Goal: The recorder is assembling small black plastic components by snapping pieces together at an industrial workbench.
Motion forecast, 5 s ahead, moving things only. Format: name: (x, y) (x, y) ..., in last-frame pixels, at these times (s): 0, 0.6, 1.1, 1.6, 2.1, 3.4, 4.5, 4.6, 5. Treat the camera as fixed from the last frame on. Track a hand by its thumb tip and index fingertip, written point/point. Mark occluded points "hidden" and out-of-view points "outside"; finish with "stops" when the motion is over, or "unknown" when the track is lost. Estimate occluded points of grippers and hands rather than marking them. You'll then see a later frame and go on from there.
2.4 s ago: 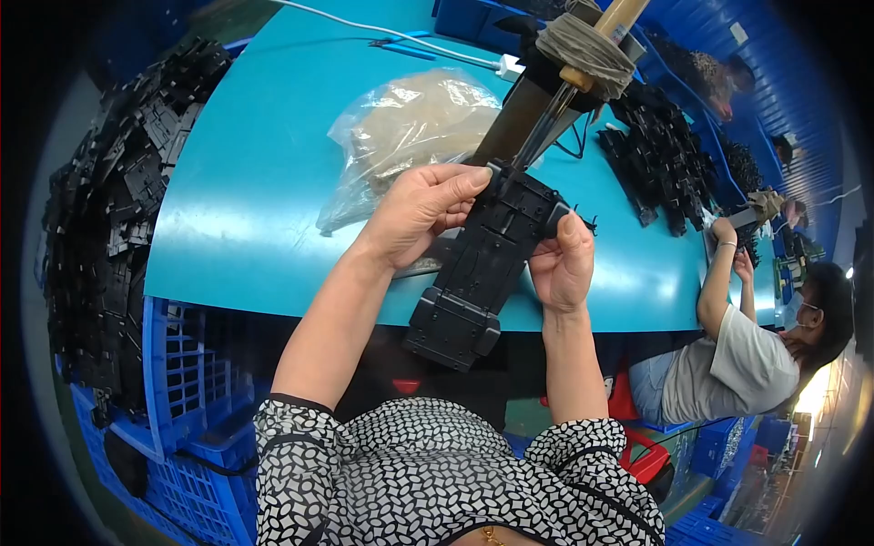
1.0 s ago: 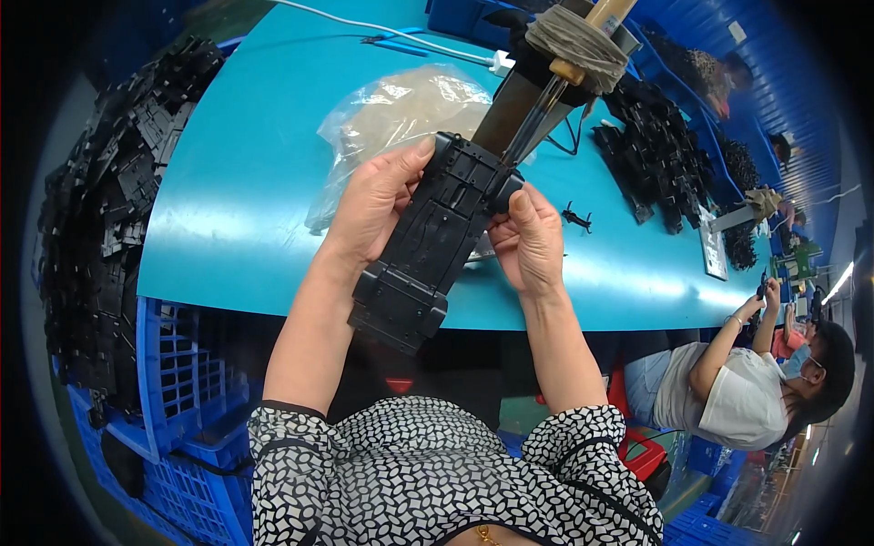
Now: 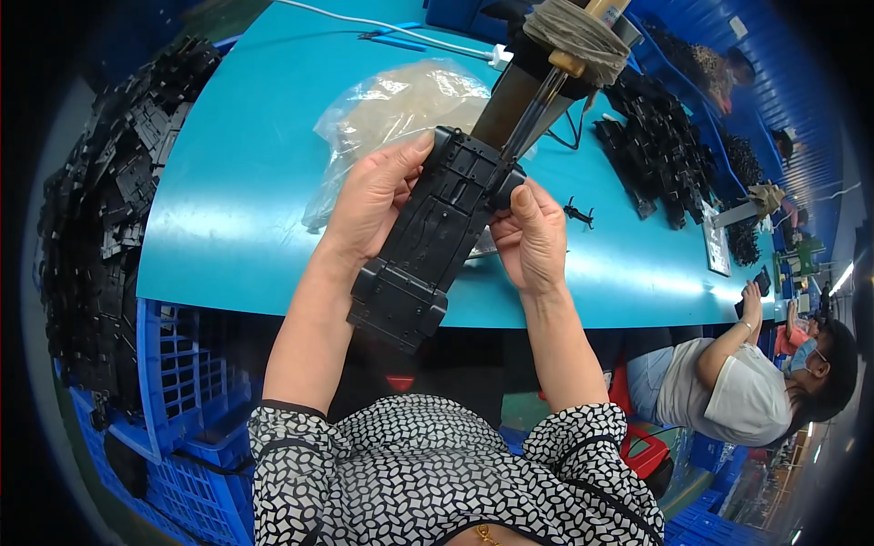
black plastic toy car chassis: (434, 235) (433, 233) (549, 325) hidden hidden hidden hidden hidden hidden
black plastic toy car chassis: hidden hidden hidden hidden (110, 296) (269, 275) (437, 356) (440, 355) (453, 372)
small black plastic axle piece: (579, 214) (579, 214) (579, 214) (579, 214) (579, 214) (579, 214) (584, 248) (583, 257) (493, 334)
left hand: (422, 134)/(445, 151) (422, 132)/(441, 144) (361, 234)/(378, 226) (241, 274)/(261, 254) (141, 287)/(106, 275) (194, 243)/(318, 197) (449, 321)/(472, 295) (456, 322)/(475, 295) (471, 341)/(478, 297)
right hand: (524, 192)/(497, 176) (518, 189)/(495, 177) (613, 263)/(606, 269) (697, 216)/(685, 204) (635, 251)/(632, 241) (639, 274)/(637, 261) (593, 257)/(585, 251) (590, 268)/(582, 261) (512, 343)/(507, 339)

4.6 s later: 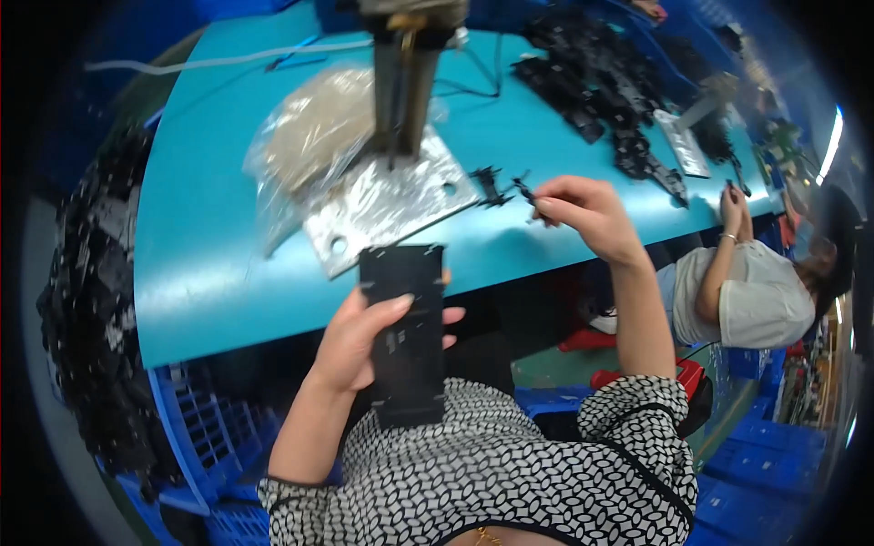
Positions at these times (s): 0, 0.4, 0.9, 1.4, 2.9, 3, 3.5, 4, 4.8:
black plastic toy car chassis: (406, 334) (423, 348) (420, 359) (423, 369) (420, 373) (421, 374) (420, 374) (405, 385) (399, 376)
small black plastic axle piece: (530, 197) (453, 299) (443, 305) (431, 307) (436, 313) (437, 313) (433, 313) (418, 319) (409, 304)
left hand: (410, 298)/(427, 267) (430, 312)/(432, 268) (428, 298)/(435, 288) (451, 342)/(445, 297) (451, 336)/(435, 280) (453, 340)/(436, 279) (447, 340)/(430, 279) (428, 342)/(423, 291) (391, 297)/(419, 296)
right hand: (541, 205)/(532, 201) (475, 303)/(471, 301) (459, 319)/(454, 294) (452, 314)/(443, 296) (450, 320)/(444, 309) (452, 321)/(446, 311) (445, 327)/(444, 317) (439, 327)/(428, 315) (437, 315)/(420, 295)

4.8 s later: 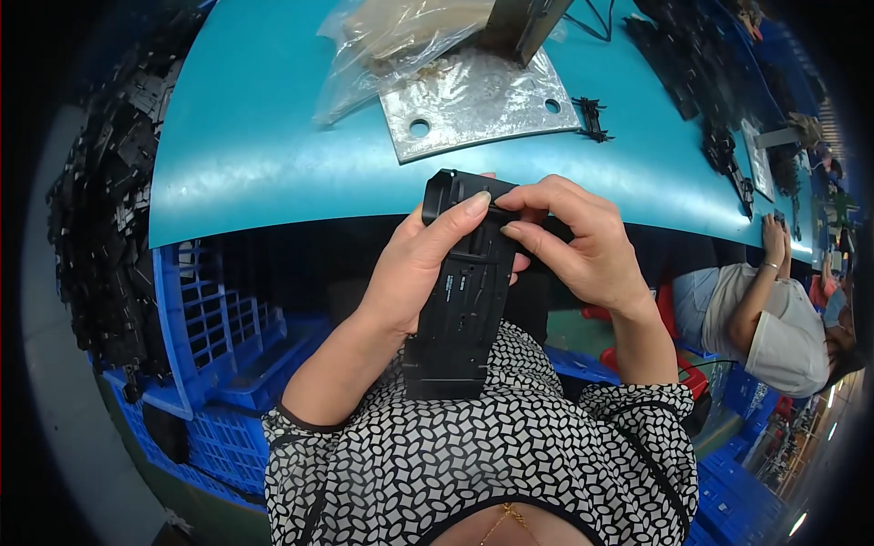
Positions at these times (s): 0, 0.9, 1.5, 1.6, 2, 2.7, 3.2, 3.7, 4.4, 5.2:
black plastic toy car chassis: (463, 289) (462, 280) (483, 231) (484, 231) (487, 238) (511, 190) (511, 170) stops
small black plastic axle piece: (492, 210) (500, 227) hidden hidden hidden hidden hidden hidden hidden hidden
left hand: (478, 195)/(500, 205) (488, 233)/(486, 181) (503, 233)/(442, 136) (507, 238)/(441, 135) (495, 175)/(475, 126) (474, 95)/(491, 100) (477, 87)/(496, 88) (480, 83)/(499, 84) stops
right hand: (518, 230)/(507, 203) (525, 245)/(517, 227) (497, 240)/(476, 190) (510, 221)/(487, 188) (565, 172)/(528, 165) (570, 108)/(550, 125) (581, 108)/(553, 95) (586, 109)/(558, 91) stops

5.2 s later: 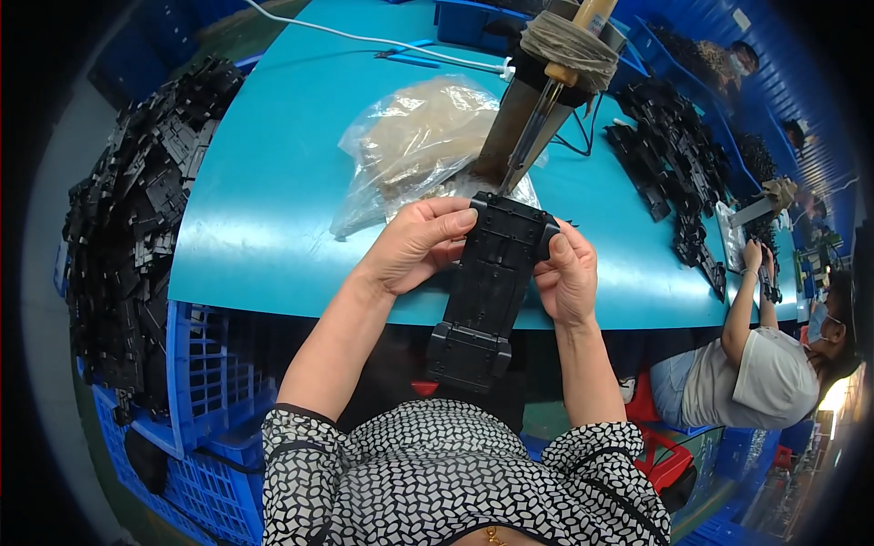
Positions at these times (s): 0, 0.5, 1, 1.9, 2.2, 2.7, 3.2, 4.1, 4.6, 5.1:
black plastic toy car chassis: (489, 288) (490, 289) (489, 289) (488, 287) (474, 283) (445, 276) (447, 275) (447, 275) (448, 275) (455, 278)
left hand: (468, 213)/(485, 211) (472, 212)/(490, 212) (473, 212)/(489, 209) (471, 213)/(488, 210) (455, 210)/(470, 205) (427, 197)/(445, 194) (427, 197)/(445, 194) (427, 195)/(451, 193) (425, 194)/(448, 193) (437, 197)/(453, 197)
right hand: (558, 239)/(534, 217) (561, 239)/(536, 217) (561, 238)/(537, 215) (560, 238)/(537, 215) (541, 227)/(522, 219) (517, 226)/(492, 214) stops

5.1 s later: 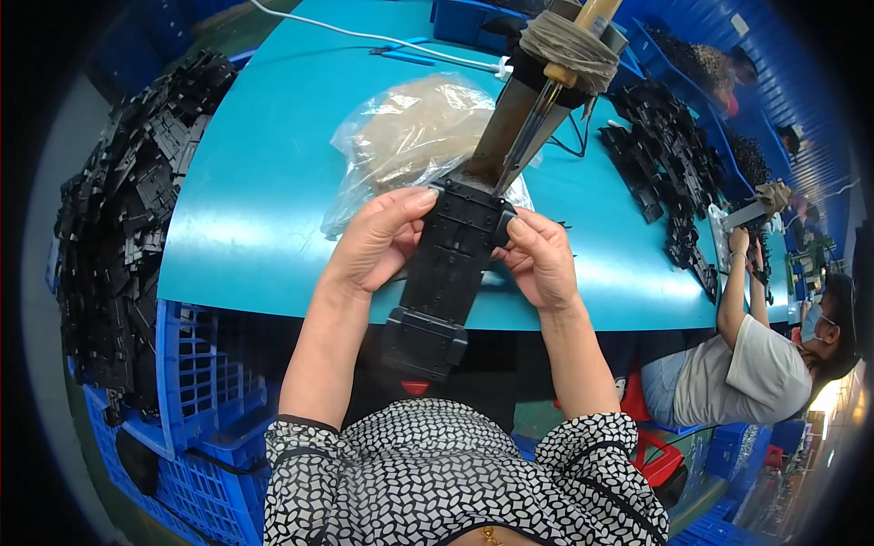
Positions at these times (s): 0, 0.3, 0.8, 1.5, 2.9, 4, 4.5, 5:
black plastic toy car chassis: (447, 278) (480, 275) (486, 268) (488, 267) (485, 265) (447, 247) stops
left hand: (430, 196)/(446, 196) (462, 189)/(474, 195) (473, 179)/(485, 185) (479, 176)/(491, 181) (475, 175)/(491, 178) (431, 157)/(448, 167) (428, 158)/(444, 166) (433, 153)/(452, 163)
right hand: (517, 223)/(494, 210) (545, 210)/(519, 206) (562, 213)/(534, 204) (568, 212)/(539, 200) (567, 218)/(541, 199) (523, 194)/(501, 187) unknown

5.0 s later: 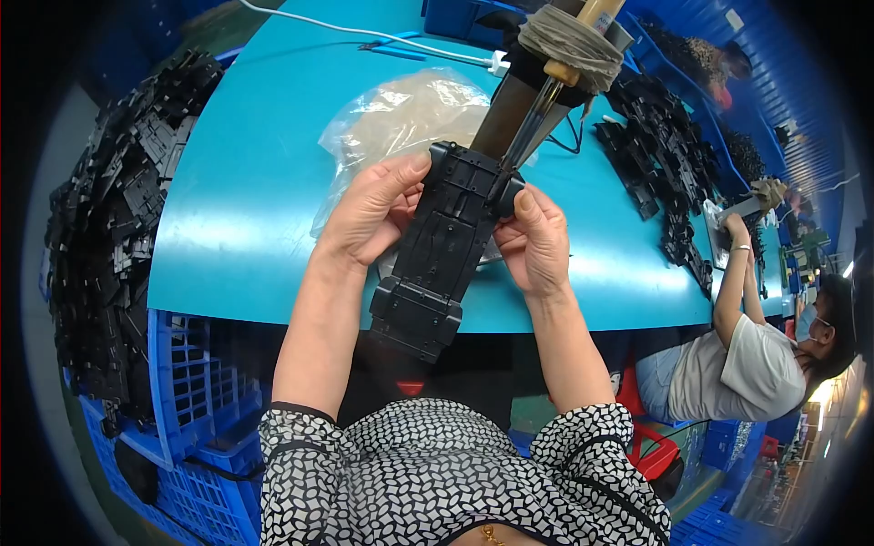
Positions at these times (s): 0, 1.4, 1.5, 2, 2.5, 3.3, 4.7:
black plastic toy car chassis: (442, 250) (450, 260) (446, 261) (666, 205) hidden hidden hidden
black plastic toy car chassis: hidden hidden hidden hidden hidden (152, 367) (335, 284)
small black plastic axle piece: hidden hidden hidden (564, 239) (564, 239) (576, 233) (616, 240)
left hand: (427, 154)/(447, 163) (427, 161)/(423, 174) (425, 169)/(423, 179) (284, 275)/(300, 271) (280, 303)/(296, 291) (164, 395)/(136, 344) (311, 241)/(344, 218)

